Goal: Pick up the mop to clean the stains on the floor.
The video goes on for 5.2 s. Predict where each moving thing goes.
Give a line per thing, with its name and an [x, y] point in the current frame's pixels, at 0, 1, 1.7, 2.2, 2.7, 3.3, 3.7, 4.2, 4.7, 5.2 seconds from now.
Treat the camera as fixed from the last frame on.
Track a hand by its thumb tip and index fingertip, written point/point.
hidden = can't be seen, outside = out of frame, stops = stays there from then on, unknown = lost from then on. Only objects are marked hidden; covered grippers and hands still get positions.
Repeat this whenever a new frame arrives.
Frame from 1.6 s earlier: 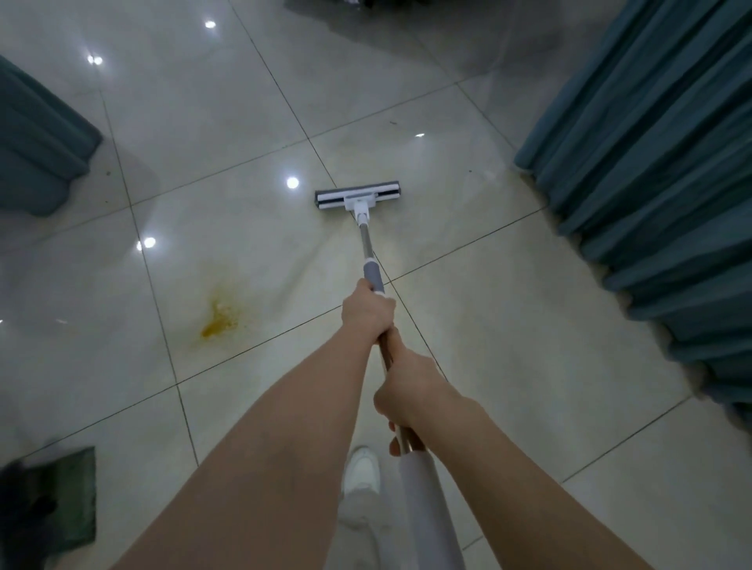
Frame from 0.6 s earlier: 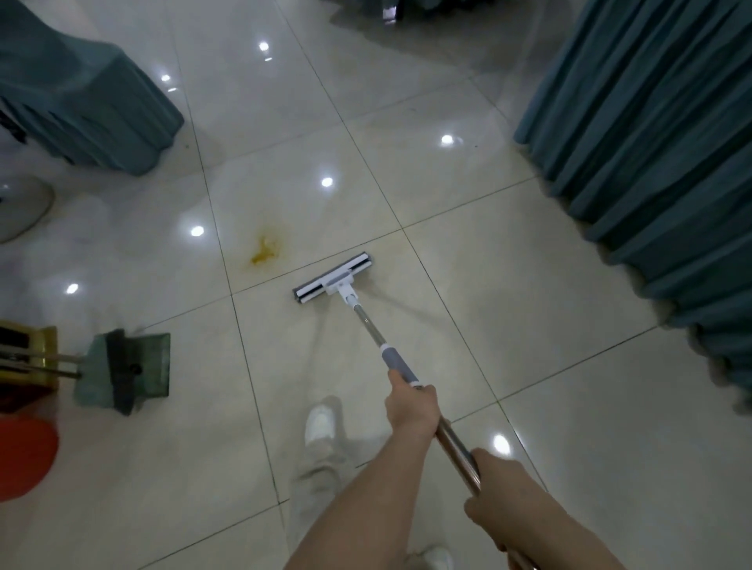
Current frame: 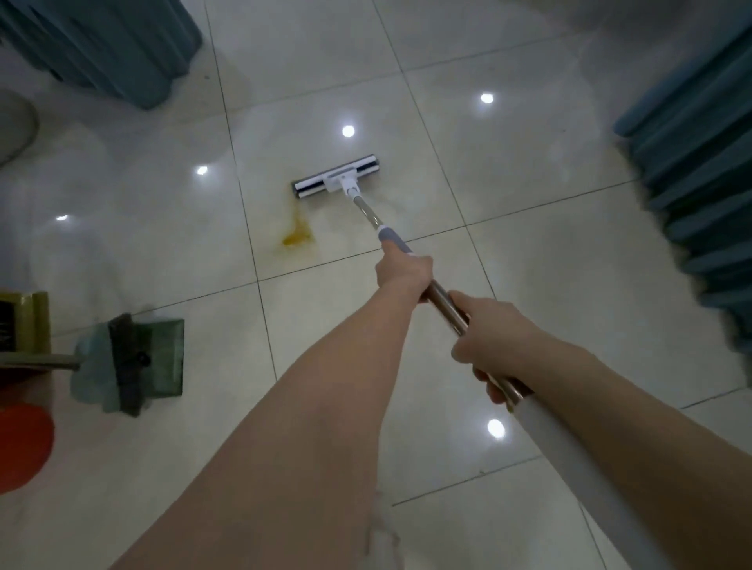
white sponge mop with steel pole: [391, 239] [344, 348] [442, 520] [292, 317] [236, 260] [302, 489] outside outside hidden hidden
left hand: [424, 261]/[401, 248] [383, 363]/[350, 343] [490, 541]/[449, 497] [334, 343]/[307, 308] [280, 291]/[275, 287] [346, 483]/[337, 473] outside outside outside unknown
right hand: [464, 345]/[441, 300] [440, 476]/[406, 415] outside [374, 441]/[356, 383] [297, 357]/[283, 322] outside outside unknown

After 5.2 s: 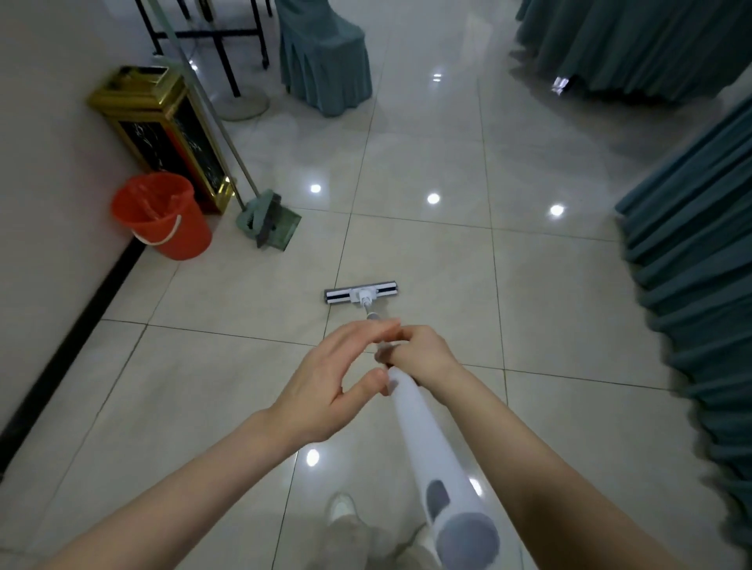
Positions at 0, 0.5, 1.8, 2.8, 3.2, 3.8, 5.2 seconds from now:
white sponge mop with steel pole: [374, 317] [369, 312] [367, 221] [342, 143] [301, 142] [152, 169] outside
left hand: [387, 363]/[397, 322] [426, 419]/[424, 365] [407, 102]/[384, 65] outside outside outside outside
right hand: [379, 357]/[376, 347] [381, 333]/[371, 332] [397, 37]/outside outside outside outside outside

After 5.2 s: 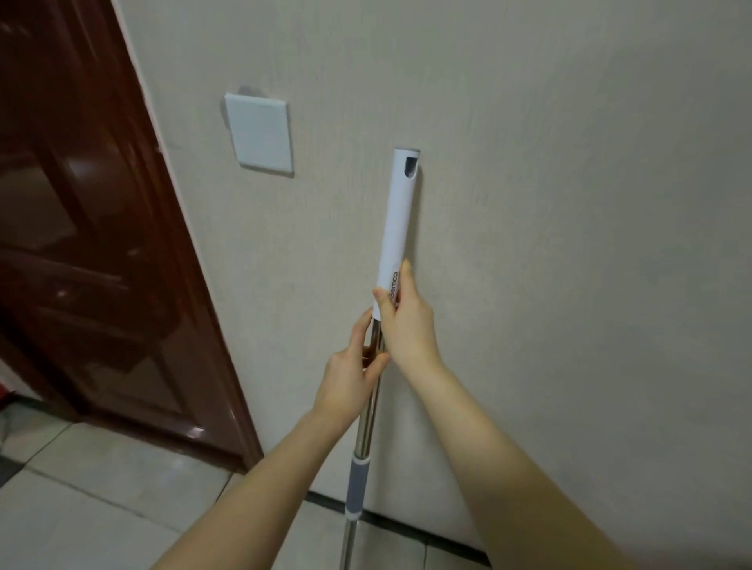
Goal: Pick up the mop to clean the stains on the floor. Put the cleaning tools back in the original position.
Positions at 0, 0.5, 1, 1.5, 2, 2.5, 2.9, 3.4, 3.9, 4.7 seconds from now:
white sponge mop with steel pole: [360, 470] [365, 476] [344, 523] stops
left hand: [388, 352]/[371, 308] [399, 374]/[374, 323] outside unknown
right hand: [379, 287]/[400, 257] [403, 338]/[413, 300] outside unknown

